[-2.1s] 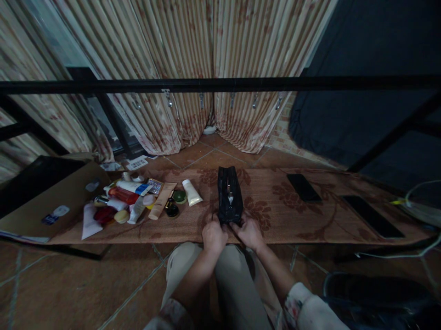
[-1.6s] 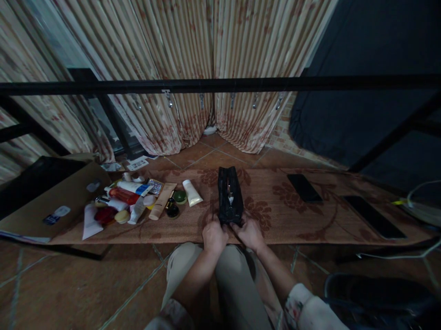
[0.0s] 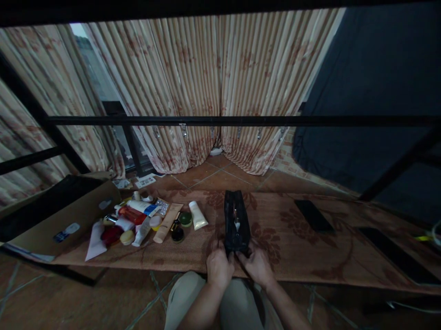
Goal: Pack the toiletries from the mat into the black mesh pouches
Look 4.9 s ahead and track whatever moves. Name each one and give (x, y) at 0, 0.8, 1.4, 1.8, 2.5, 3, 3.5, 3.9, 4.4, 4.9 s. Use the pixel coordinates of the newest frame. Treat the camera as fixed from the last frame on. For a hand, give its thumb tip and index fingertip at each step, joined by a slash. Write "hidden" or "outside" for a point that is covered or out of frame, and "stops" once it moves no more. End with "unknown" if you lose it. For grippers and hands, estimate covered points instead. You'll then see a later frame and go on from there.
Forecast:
left hand: (230, 253)/(225, 242) (231, 253)/(227, 245) (230, 249)/(224, 245) (229, 250)/(226, 252) (228, 252)/(226, 253) (228, 252)/(226, 253) (228, 252)/(225, 252) (228, 251)/(225, 251) (231, 252)/(225, 246) (231, 252)/(225, 246)
right hand: (240, 251)/(239, 244) (240, 252)/(240, 247) (241, 252)/(246, 257) (241, 253)/(246, 259) (240, 253)/(244, 255) (240, 253)/(244, 255) (240, 253)/(245, 257) (240, 252)/(244, 256) (239, 253)/(242, 252) (239, 251)/(241, 249)

